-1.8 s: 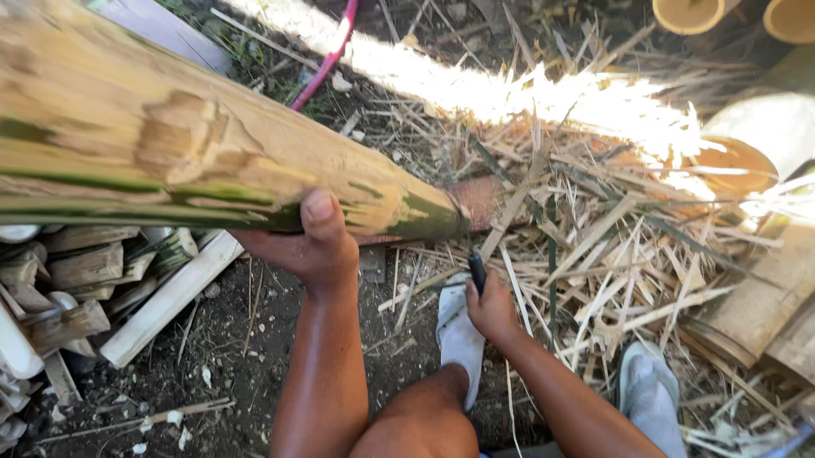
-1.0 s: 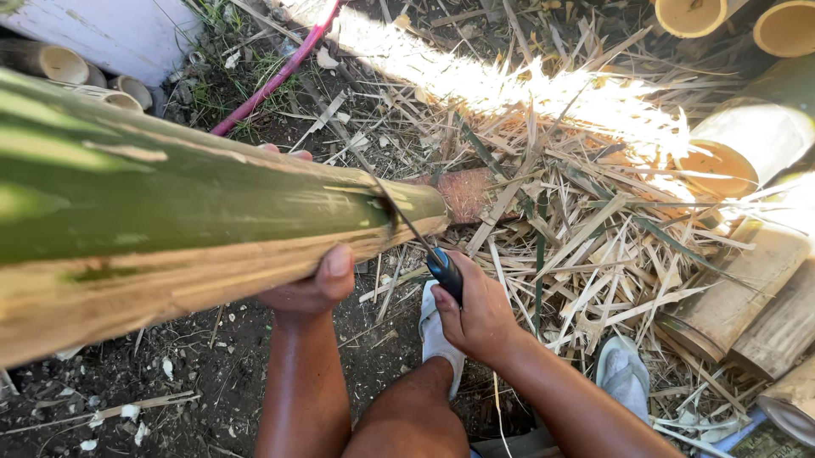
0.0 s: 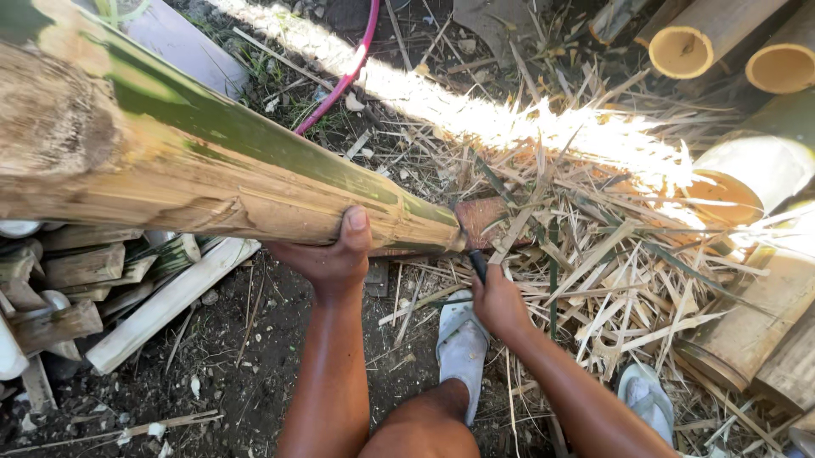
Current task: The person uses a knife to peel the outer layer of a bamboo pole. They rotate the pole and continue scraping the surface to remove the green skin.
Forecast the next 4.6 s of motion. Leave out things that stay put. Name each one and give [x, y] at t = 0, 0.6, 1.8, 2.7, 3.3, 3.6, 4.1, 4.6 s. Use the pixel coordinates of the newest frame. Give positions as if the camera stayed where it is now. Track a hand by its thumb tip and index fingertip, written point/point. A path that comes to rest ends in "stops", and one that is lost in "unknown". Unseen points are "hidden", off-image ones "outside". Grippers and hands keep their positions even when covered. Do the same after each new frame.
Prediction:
green striped, partly peeled bamboo pole: [223, 172] [229, 183] [242, 197] [244, 203] [267, 194] [261, 207] [245, 188] [243, 187]
long knife with black and blue handle: [467, 239] [461, 239] [459, 240] [453, 230] [462, 221] [449, 213] [441, 228] [400, 197]
left hand: [353, 214]/[248, 189] [364, 217]/[251, 212] [357, 239]/[267, 205] [356, 235]/[274, 206] [371, 236]/[293, 182] [371, 243]/[285, 197] [362, 238]/[277, 200] [361, 224]/[268, 205]
right hand: [474, 278]/[488, 274] [462, 284]/[479, 280] [472, 288]/[488, 286] [466, 298]/[480, 293] [480, 296]/[491, 292] [461, 277]/[477, 272] [462, 290]/[475, 280] [449, 294]/[462, 275]

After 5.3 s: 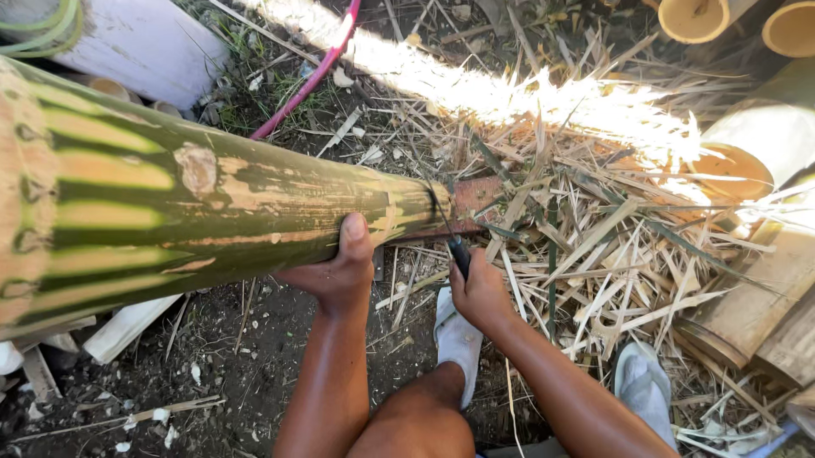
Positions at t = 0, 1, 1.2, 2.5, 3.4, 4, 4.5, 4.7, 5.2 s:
green striped, partly peeled bamboo pole: [223, 204] [251, 224] [241, 222] [230, 201] [231, 191] [233, 203] [225, 199] stops
long knife with black and blue handle: [439, 210] [467, 221] [427, 229] [463, 218] [484, 212] [451, 213] [402, 186] [466, 212] [407, 189]
left hand: [352, 224]/[271, 207] [368, 263]/[289, 198] [368, 261]/[301, 200] [352, 228]/[278, 213] [377, 222]/[301, 156] [355, 228]/[298, 161] [352, 215]/[297, 167] [347, 214]/[284, 170] [355, 214]/[295, 184]
right hand: [454, 269]/[469, 262] [476, 293]/[490, 289] [466, 317]/[482, 300] [463, 272]/[481, 274] [497, 275]/[513, 261] [467, 271]/[482, 262] [458, 289]/[473, 268] [468, 261]/[484, 257] [449, 283]/[463, 267]

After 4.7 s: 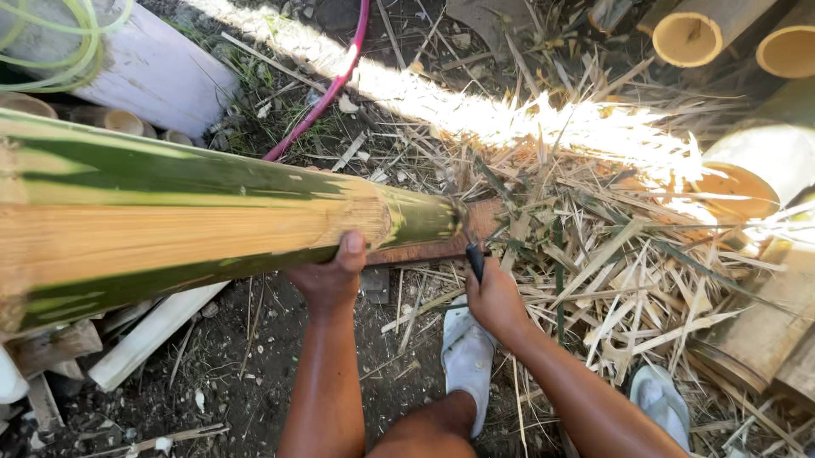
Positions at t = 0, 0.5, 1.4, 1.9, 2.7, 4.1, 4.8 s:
green striped, partly peeled bamboo pole: [229, 214] [229, 210] [283, 198] [272, 206] [255, 196] [236, 193] [272, 184]
long knife with black and blue handle: [465, 226] [407, 205] [414, 214] [491, 240] [486, 234] [429, 198] [476, 233]
left hand: [351, 228]/[291, 187] [359, 228]/[301, 200] [359, 246]/[298, 160] [372, 254]/[301, 170] [352, 231]/[282, 174] [357, 200]/[292, 187] [359, 197]/[270, 179]
right hand: [469, 274]/[484, 270] [451, 296]/[464, 280] [478, 309]/[488, 286] [496, 280]/[514, 282] [493, 276]/[509, 277] [470, 291]/[487, 279] [474, 274]/[496, 254]

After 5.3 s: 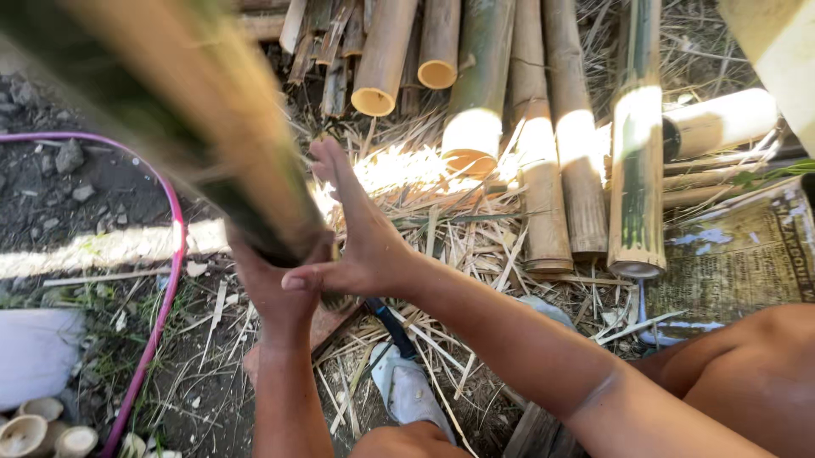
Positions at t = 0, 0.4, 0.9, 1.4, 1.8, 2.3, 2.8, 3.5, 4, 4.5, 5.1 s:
green striped, partly peeled bamboo pole: [210, 127] [493, 96] [551, 161] [604, 165] [660, 139] stops
long knife with black and blue handle: [379, 313] [379, 313] [379, 313] [379, 313] [379, 313] [379, 313] [379, 313] [379, 313] [379, 313] [379, 313] [365, 298]
tan bamboo pole with a green side: [535, 134] [535, 134] [535, 134] [535, 134] [671, 129] [633, 90] [675, 93] [600, 87] [510, 187] [358, 250] [346, 246]
left hand: [331, 241]/[233, 208] [387, 317]/[344, 272] [438, 339]/[408, 317] [574, 242]/[544, 220] [575, 268]/[550, 250] [556, 264]/[539, 267] [581, 265]/[521, 245] [454, 243]/[418, 247] [344, 403]/[305, 332] [396, 400]/[342, 363] [425, 397]/[397, 361]
right hand: [292, 284]/[336, 137] [436, 184]/[451, 140] [509, 198]/[513, 198] [608, 181]/[618, 166] [721, 162]/[728, 152] [597, 185]/[595, 179] [698, 165]/[697, 159] [560, 166]/[555, 159] [450, 220]/[448, 216] [441, 228]/[442, 222] [450, 356]/[451, 331]

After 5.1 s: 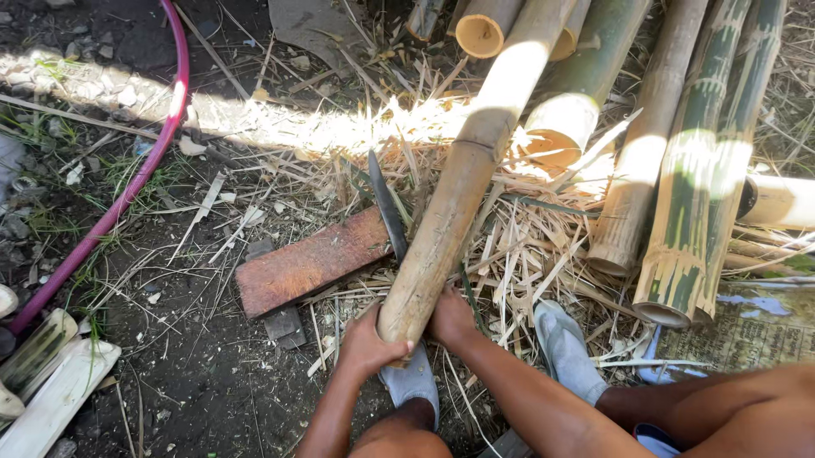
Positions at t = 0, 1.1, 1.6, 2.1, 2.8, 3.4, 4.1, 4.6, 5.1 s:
long knife with black and blue handle: [395, 229] [452, 286] [487, 229] [428, 213] [462, 194] [475, 158] [452, 222] [454, 221] [464, 208]
tan bamboo pole with a green side: [474, 153] [418, 150] [412, 203] [398, 214] [400, 208] [419, 205] [428, 199] [429, 201] [432, 212]
left hand: [406, 347]/[378, 305] [332, 308]/[306, 256] [364, 367]/[331, 317] [369, 382]/[334, 330] [372, 385]/[334, 332] [387, 392]/[345, 336] [388, 395]/[344, 346] [389, 399]/[349, 346] [388, 400]/[358, 352]
right hand: [427, 314]/[433, 290] [482, 334]/[482, 313] [536, 282]/[555, 270] [494, 239]/[513, 236] [511, 228]/[527, 237] [520, 203]/[541, 208] [506, 255]/[512, 248] [519, 237]/[528, 242] [530, 233]/[545, 224]

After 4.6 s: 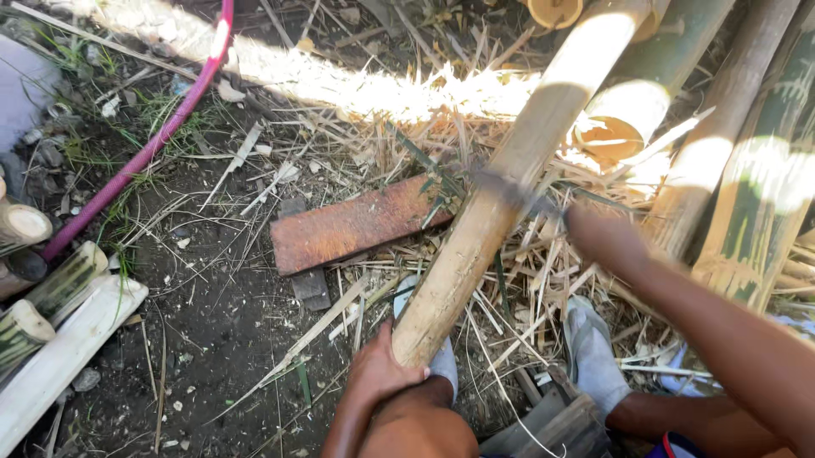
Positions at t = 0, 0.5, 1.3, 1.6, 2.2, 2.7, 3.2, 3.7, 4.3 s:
long knife with black and blue handle: [522, 197] [539, 185] [536, 157] [506, 181] [488, 230] [537, 177] [471, 271] [491, 178] [489, 209]
left hand: [424, 370]/[383, 314] [422, 372]/[389, 320] [431, 359]/[390, 316] [431, 366]/[392, 318] [427, 362]/[392, 314] [423, 353]/[382, 308] [424, 344]/[384, 303] [418, 348]/[381, 303] [414, 356]/[378, 309]
right hand: [575, 223]/[582, 229] [590, 220]/[606, 212] [569, 206]/[576, 210] [563, 221]/[575, 214] [552, 237]/[560, 250] [579, 223]/[593, 229] [545, 255]/[549, 249] [544, 227]/[557, 223] [537, 231]/[546, 241]

